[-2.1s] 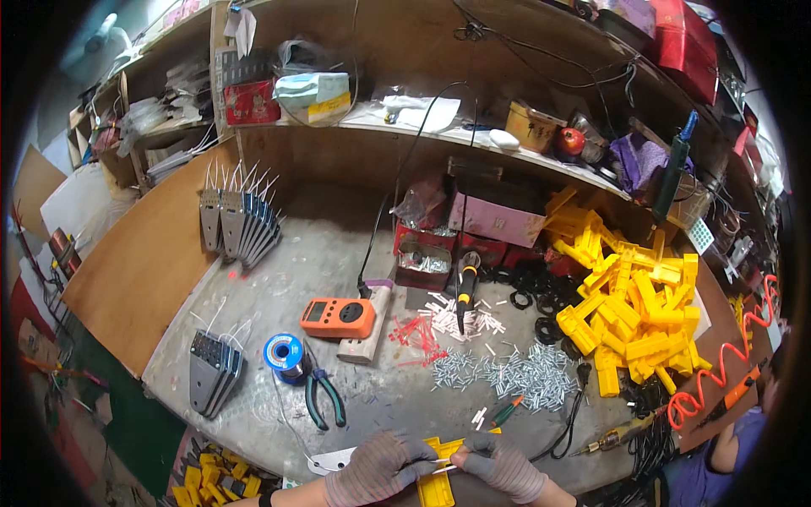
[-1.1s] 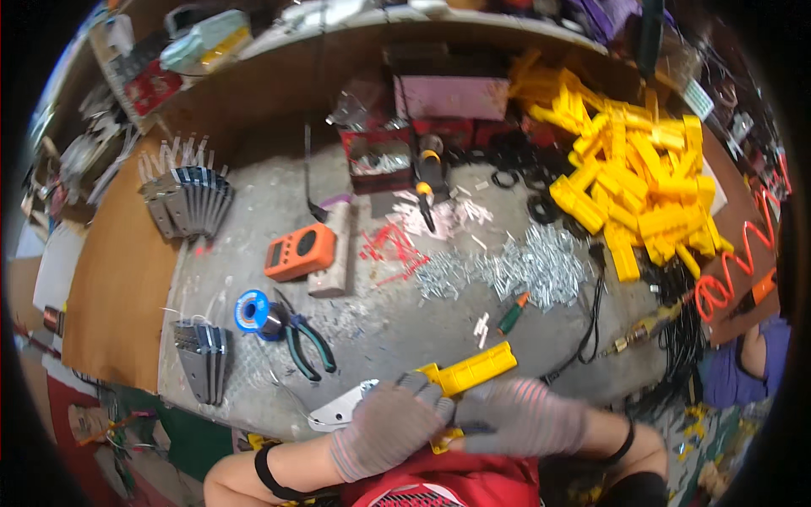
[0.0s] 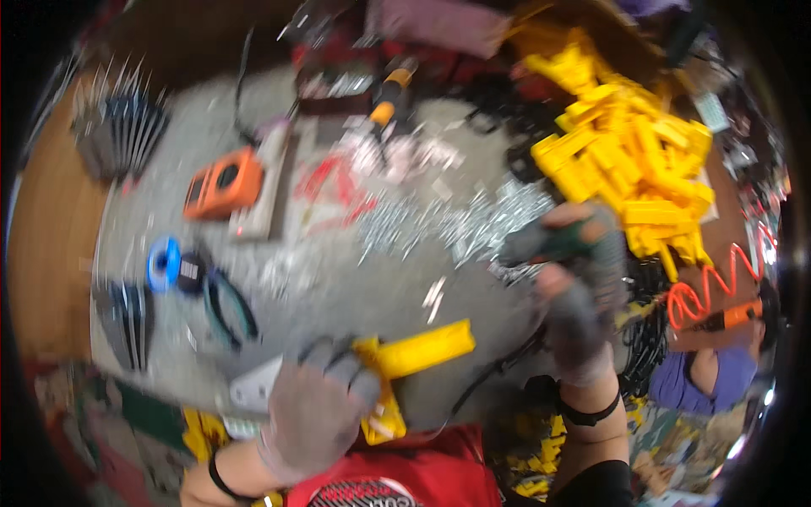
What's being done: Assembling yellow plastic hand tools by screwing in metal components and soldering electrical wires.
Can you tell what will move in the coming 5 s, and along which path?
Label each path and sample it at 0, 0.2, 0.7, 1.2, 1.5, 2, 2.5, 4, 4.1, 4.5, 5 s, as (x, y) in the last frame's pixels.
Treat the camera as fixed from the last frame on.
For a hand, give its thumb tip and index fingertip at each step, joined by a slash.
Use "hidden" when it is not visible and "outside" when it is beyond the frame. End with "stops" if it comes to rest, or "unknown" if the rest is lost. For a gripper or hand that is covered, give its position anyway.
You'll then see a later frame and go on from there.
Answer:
yellow tool body with metal plate: (376, 363) (375, 354) (377, 359) (387, 359) (384, 363) (384, 364) (358, 358) stops
green and orange screwdriver: (561, 240) (469, 347) (401, 368) hidden hidden hidden hidden hidden hidden hidden hidden
left hand: (361, 396)/(358, 387) (362, 378)/(357, 365) (356, 369)/(357, 360) (366, 368)/(360, 353) (369, 367)/(364, 347) (371, 368)/(369, 336) (489, 387)/(497, 332) (479, 378)/(482, 355) (478, 379)/(482, 355) (475, 383)/(480, 363) (464, 407)/(477, 365)
right hand: (539, 281)/(542, 225) (595, 286)/(553, 299) (528, 290)/(477, 382) (454, 310)/(431, 364) (409, 330)/(400, 362) (373, 349)/(367, 353) (379, 377)/(359, 375) (383, 313)/(353, 312) (381, 312)/(351, 310) (365, 318)/(335, 316) unknown

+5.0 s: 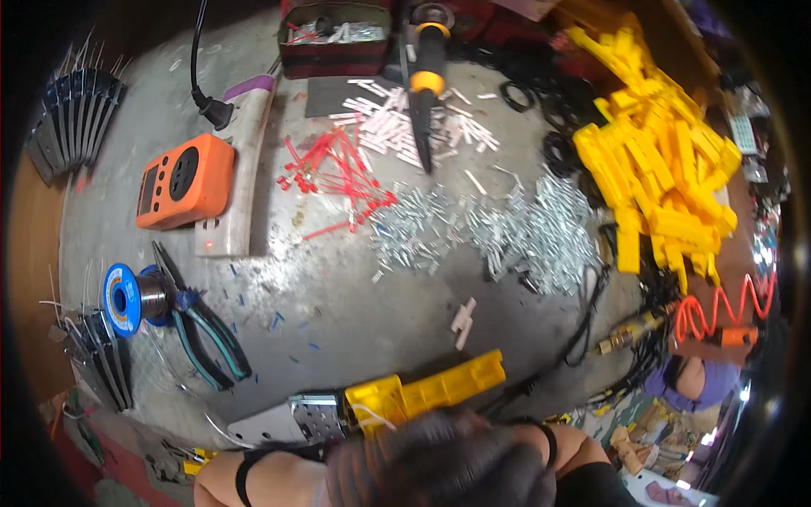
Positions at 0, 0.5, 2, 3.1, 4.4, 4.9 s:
yellow tool body with metal plate: (376, 401) (376, 401) (392, 371) (445, 347) (364, 391) (363, 383)
yellow plastic housing half: (602, 162) (602, 162) hidden hidden (582, 138) (494, 108)
left hand: (519, 493)/(539, 462) (426, 500)/(441, 452) (437, 404)/(426, 364) (510, 420)/(512, 394) (374, 433)/(395, 388) (371, 432)/(387, 386)

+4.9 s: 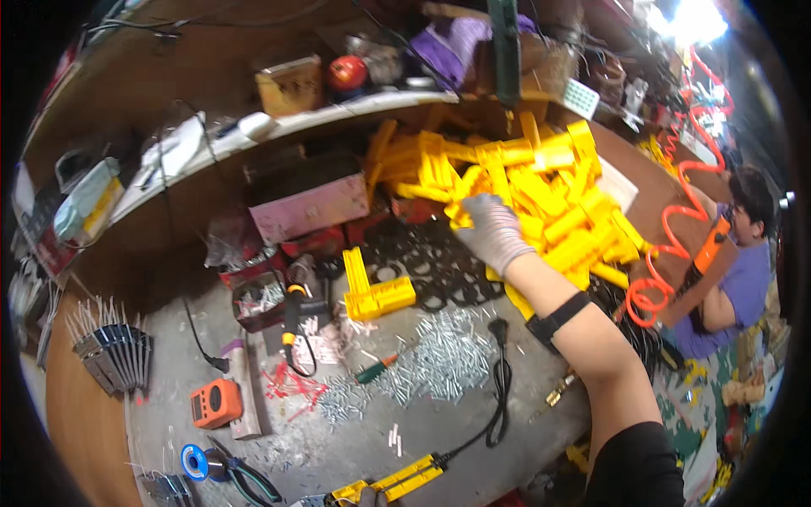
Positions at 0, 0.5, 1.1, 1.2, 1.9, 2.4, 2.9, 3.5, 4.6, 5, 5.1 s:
yellow plastic housing half: (464, 218) (438, 255) (433, 261) (433, 261) (433, 261) (433, 261) hidden hidden hidden hidden hidden
yellow plastic housing half: hidden (437, 176) (423, 187) (458, 202) hidden hidden hidden hidden hidden hidden hidden
yellow plastic housing cover: hidden hidden hidden hidden hidden (505, 167) (530, 273) (473, 455) (387, 486) stops
left hand: outside/(376, 495) outside/(380, 494) outside/(384, 496) outside/(381, 496) outside/(387, 497) outside/(388, 492) outside/(383, 494) outside/(378, 492) outside outside outside
right hand: (459, 231)/(462, 210) (465, 247)/(461, 234) (429, 218)/(441, 202) (436, 240)/(447, 234) (447, 182)/(458, 159) (492, 205)/(498, 194) (496, 298)/(462, 287) (419, 457)/(423, 436) (415, 444)/(400, 427) (358, 415)/(340, 400) (352, 413)/(344, 403)

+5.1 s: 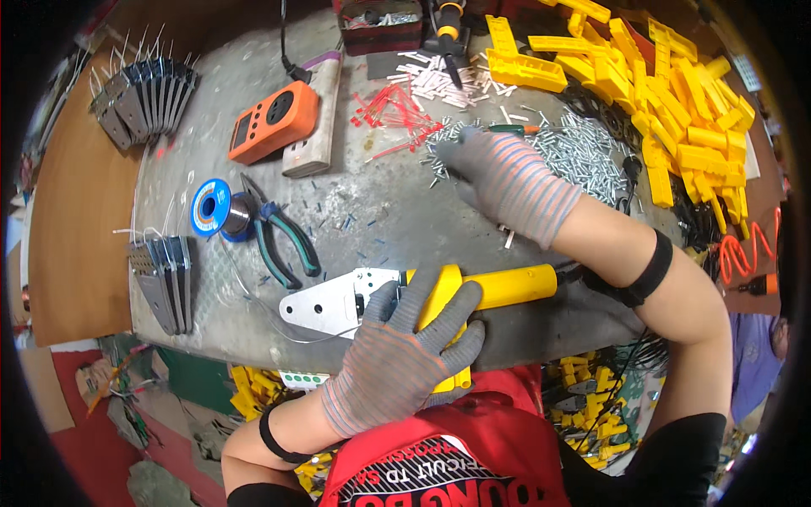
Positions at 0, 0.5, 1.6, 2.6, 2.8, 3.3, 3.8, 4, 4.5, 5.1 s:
yellow tool body with metal plate: (411, 288) (422, 295) (407, 292) (397, 295) (404, 286) (410, 288) (412, 290) (415, 288) (439, 287) (432, 280)
yellow plastic housing cover: (474, 290) (471, 293) (461, 292) (448, 293) (458, 285) (464, 286) (466, 287) (468, 285) (486, 285) (477, 279)
small bunch of silver screws: hidden (456, 252) (538, 268) (540, 258) (570, 273) hidden hidden hidden hidden hidden
left hand: (455, 381)/(473, 333) (460, 372)/(473, 349) (453, 370)/(469, 346) (448, 384)/(460, 347) (451, 379)/(466, 339) (447, 378)/(467, 342) (451, 376)/(471, 341) (450, 376)/(472, 340) (470, 368)/(484, 336) (474, 370)/(491, 327)
right hand: (461, 175)/(452, 162) (457, 273)/(457, 267) (541, 272)/(535, 264) (541, 279)/(538, 261) (551, 291)/(554, 279) (530, 303)/(537, 290) (538, 304)/(552, 291) (551, 298)/(561, 290) (545, 306)/(547, 298) (535, 300)/(534, 289)

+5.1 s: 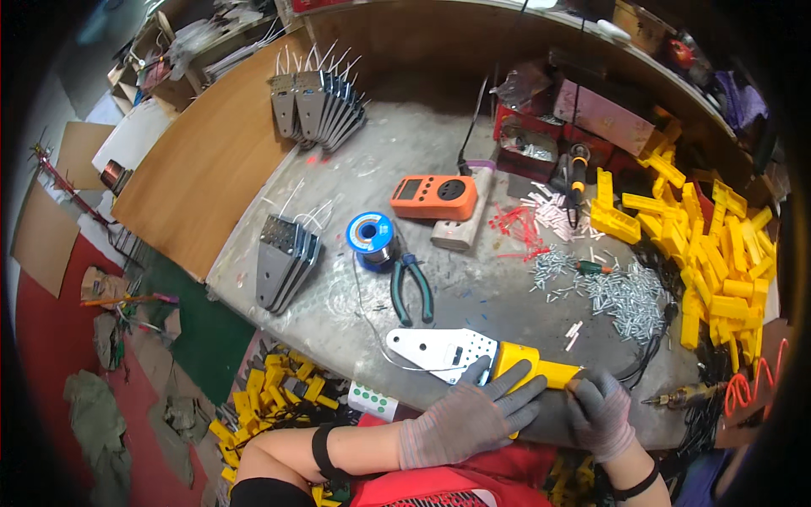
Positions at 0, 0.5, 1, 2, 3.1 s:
left hand: (508, 440)/(536, 408) (499, 440)/(531, 410) (492, 441)/(528, 407) (492, 442)/(531, 408) (493, 430)/(532, 394)
right hand: (572, 398)/(575, 388) (575, 405)/(576, 393) (579, 396)/(582, 387) (582, 395)/(588, 386) (515, 444)/(518, 434)

